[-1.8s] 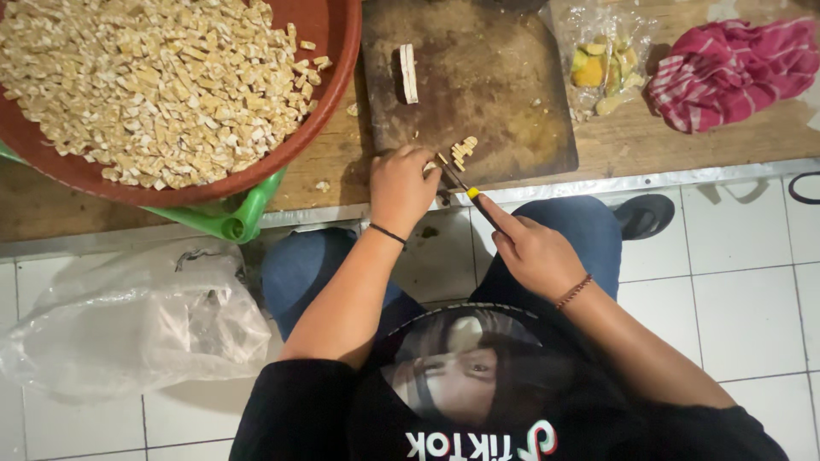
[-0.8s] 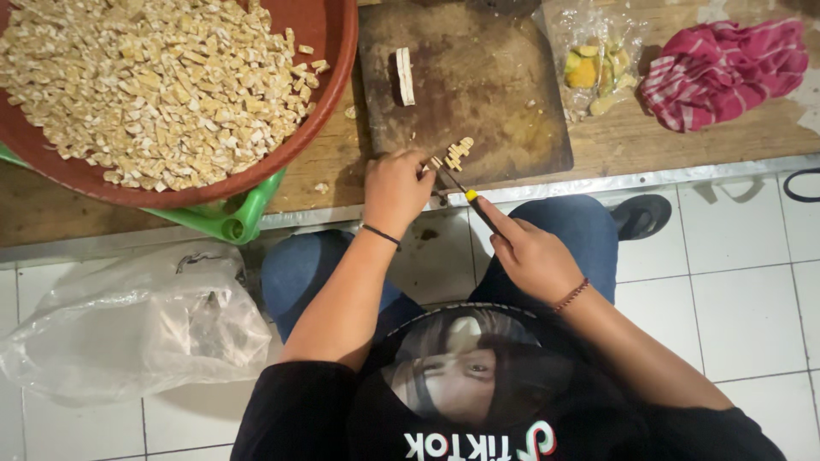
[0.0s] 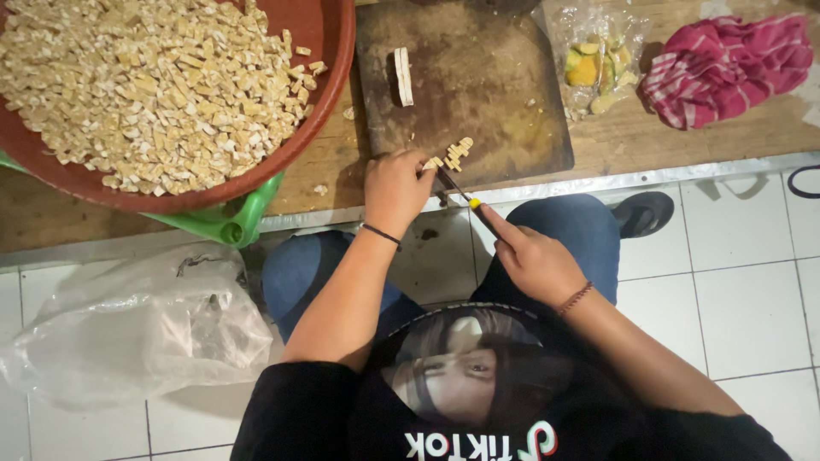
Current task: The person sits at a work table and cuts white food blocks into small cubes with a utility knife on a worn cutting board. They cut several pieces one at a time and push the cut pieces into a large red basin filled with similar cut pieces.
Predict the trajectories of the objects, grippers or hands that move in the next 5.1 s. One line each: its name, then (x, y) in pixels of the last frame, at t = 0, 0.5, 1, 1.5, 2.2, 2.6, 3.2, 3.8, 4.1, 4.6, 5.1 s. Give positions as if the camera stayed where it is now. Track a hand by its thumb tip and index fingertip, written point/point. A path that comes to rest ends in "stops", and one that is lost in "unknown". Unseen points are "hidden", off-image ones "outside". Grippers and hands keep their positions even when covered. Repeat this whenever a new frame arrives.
yellow and black utility knife: (475, 204) (466, 201) (462, 192) (476, 206) (462, 199) (474, 212) (465, 205) (469, 216) (477, 201) (554, 143) (568, 123)
small bunch of cut tempeh pieces: (456, 152) (456, 152) (456, 152) (456, 152) (456, 152) (456, 152) (456, 152) (456, 152) (456, 152) (465, 150) (472, 118)
left hand: (432, 170)/(426, 162) (431, 176)/(425, 169) (433, 171)/(429, 168) (435, 176)/(427, 169) (434, 176)/(427, 176) (434, 175)/(425, 176) (430, 178)/(424, 176) (428, 181)/(423, 176) (429, 184)/(423, 167) (489, 176)/(486, 133) (506, 119)/(500, 108)
right hand: (498, 244)/(484, 203) (491, 243)/(476, 201) (486, 236)/(472, 193) (500, 251)/(488, 209) (484, 243)/(471, 200) (497, 255)/(485, 212) (489, 248)/(475, 206) (494, 255)/(480, 217) (504, 246)/(491, 202) (566, 194)/(566, 150) (579, 178)/(582, 130)

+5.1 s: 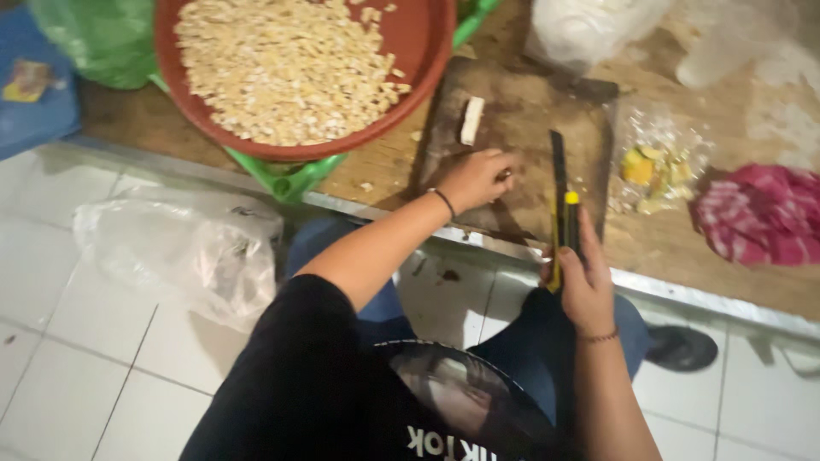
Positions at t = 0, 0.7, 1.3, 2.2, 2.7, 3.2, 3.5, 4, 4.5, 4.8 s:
yellow and black utility knife: (569, 199) (561, 193) (551, 191) (557, 201) (556, 198) (549, 201) (552, 204) stops
small bunch of cut tempeh pieces: (500, 175) (461, 102) outside hidden hidden hidden hidden hidden hidden hidden
few small tempeh pieces: hidden (481, 180) (481, 180) (496, 180) (452, 98) hidden hidden hidden hidden hidden
few small tempeh pieces: hidden (472, 192) (472, 192) (472, 192) (472, 192) (472, 192) (472, 192) (492, 202) (474, 182) (462, 168)
left hand: (516, 178)/(515, 167) (477, 95)/(479, 96) outside (493, 186)/(498, 176) (448, 107)/(450, 94) (382, 131)/(377, 110) (475, 216)/(486, 185) (484, 200)/(487, 191) (489, 195)/(489, 185) (475, 170)/(472, 162)
right hand: (563, 254)/(582, 210) (558, 246)/(575, 202) (549, 242)/(565, 199) (552, 253)/(569, 212) (552, 251)/(568, 209) (546, 252)/(562, 210) (548, 256)/(564, 214) (547, 255)/(564, 214) (549, 252)/(565, 210) (553, 251)/(569, 207)

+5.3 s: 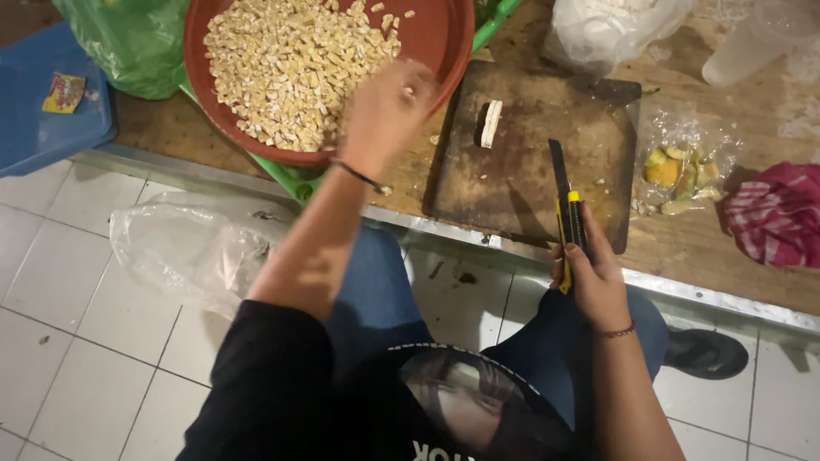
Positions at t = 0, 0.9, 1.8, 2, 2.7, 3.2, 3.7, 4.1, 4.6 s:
yellow and black utility knife: (570, 197) (569, 182) (550, 164) (533, 168) (498, 212) (497, 211) (496, 214) (493, 206) (502, 225)
pale tempeh strip: (488, 124) (480, 98) (464, 174) (468, 176) (480, 182) (480, 184) (473, 186) stops
left hand: (422, 85)/(423, 77) (476, 99)/(478, 92) (460, 174)/(461, 166) (469, 179)/(469, 168) (480, 188)/(480, 180) (481, 187)/(480, 181) (478, 192)/(476, 180) stops
right hand: (570, 249)/(584, 206) (564, 230)/(582, 195) (546, 203)/(561, 174) (528, 213)/(544, 177) (499, 259)/(507, 218) (499, 256)/(505, 216) (500, 262)/(506, 220) (498, 252)/(500, 212) (504, 272)/(509, 229)

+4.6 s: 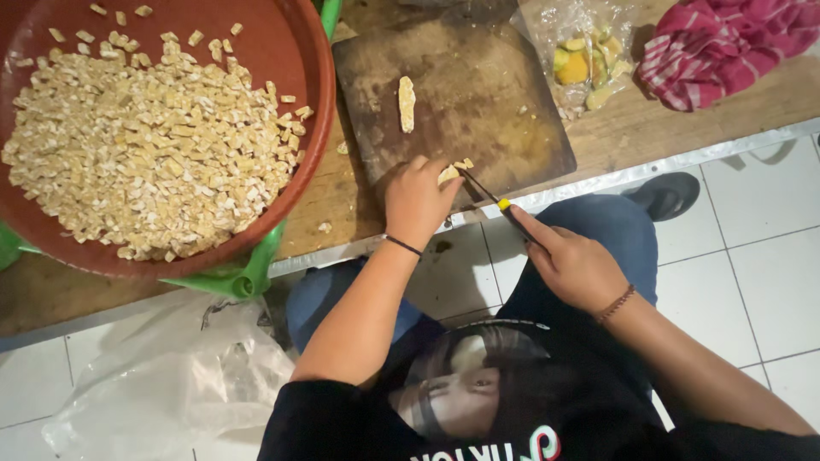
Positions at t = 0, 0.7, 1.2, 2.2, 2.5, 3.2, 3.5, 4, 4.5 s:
yellow and black utility knife: (504, 205) (478, 195) (501, 203) (491, 211) (491, 204) (472, 199) (496, 212) (471, 202) (469, 197)
left hand: (458, 181)/(446, 166) (452, 181)/(444, 172) (455, 187)/(442, 167) (450, 182)/(440, 171) (448, 187)/(438, 169) (444, 182)/(436, 176) (448, 187)/(436, 172) (441, 186)/(432, 181) (441, 182)/(433, 178)
right hand: (530, 248)/(514, 206) (506, 236)/(489, 196) (527, 249)/(512, 205) (518, 252)/(502, 209) (518, 251)/(503, 207) (501, 240)/(483, 200) (523, 254)/(507, 211) (500, 246)/(482, 203) (498, 240)/(480, 200)

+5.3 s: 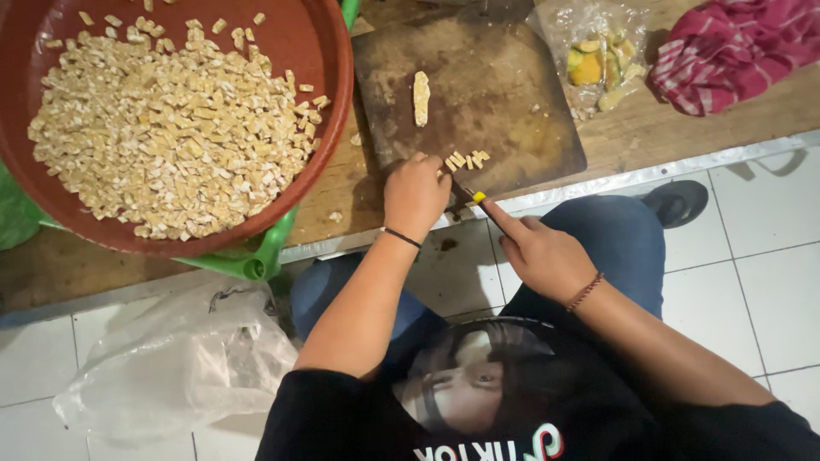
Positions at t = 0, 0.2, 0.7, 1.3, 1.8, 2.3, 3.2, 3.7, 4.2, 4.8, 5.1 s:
yellow and black utility knife: (479, 197) (475, 190) (492, 206) (471, 194) (476, 199) (483, 202) (496, 212) (475, 201) (479, 208) (470, 200) (471, 205)
right hand: (506, 241)/(489, 199) (502, 231)/(483, 191) (520, 248)/(502, 207) (498, 238)/(480, 195) (503, 242)/(485, 199) (512, 246)/(494, 204) (523, 251)/(504, 211) (503, 241)/(482, 201) (507, 249)/(489, 207) (498, 240)/(479, 202) (499, 244)/(482, 205)

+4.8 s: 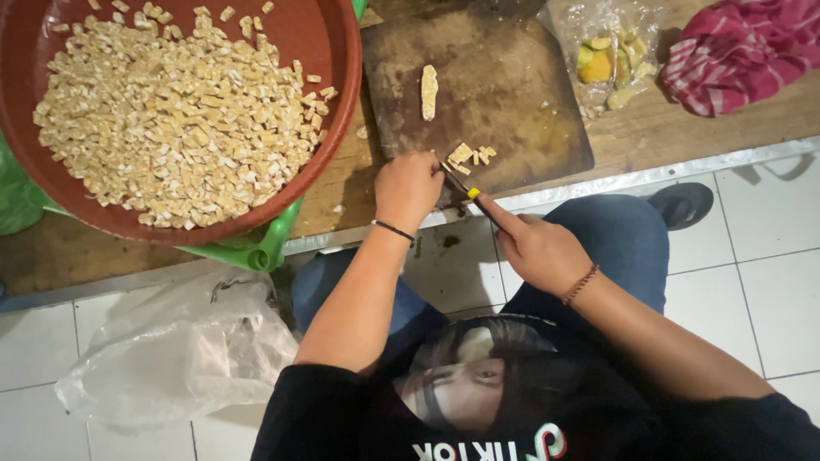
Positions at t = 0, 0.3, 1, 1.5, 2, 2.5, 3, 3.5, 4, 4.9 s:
yellow and black utility knife: (474, 193) (475, 198) (562, 167) (579, 156) (585, 148) (581, 148) (589, 152) (600, 158) stops
small bunch of cut tempeh pieces: (468, 156) (468, 156) (494, 148) (512, 131) (496, 91) (199, 8) hidden hidden hidden hidden
few small tempeh pieces: hidden hidden hidden hidden (510, 140) (510, 140) (510, 140) (513, 141) (353, 45) hidden
left hand: (439, 172)/(435, 172) (439, 171)/(435, 172) (496, 170)/(484, 130) (517, 137)/(508, 129) (517, 84)/(506, 93) outside/(195, 0) (389, 56)/(381, 45) (513, 146)/(514, 129) (364, 57)/(354, 40) (504, 104)/(505, 97)
right hand: (502, 235)/(483, 196) (502, 238)/(486, 199) (580, 215)/(576, 172) (600, 203)/(594, 162) (606, 196)/(601, 152) (602, 196)/(596, 153) (607, 204)/(603, 157) (616, 208)/(615, 161) stops

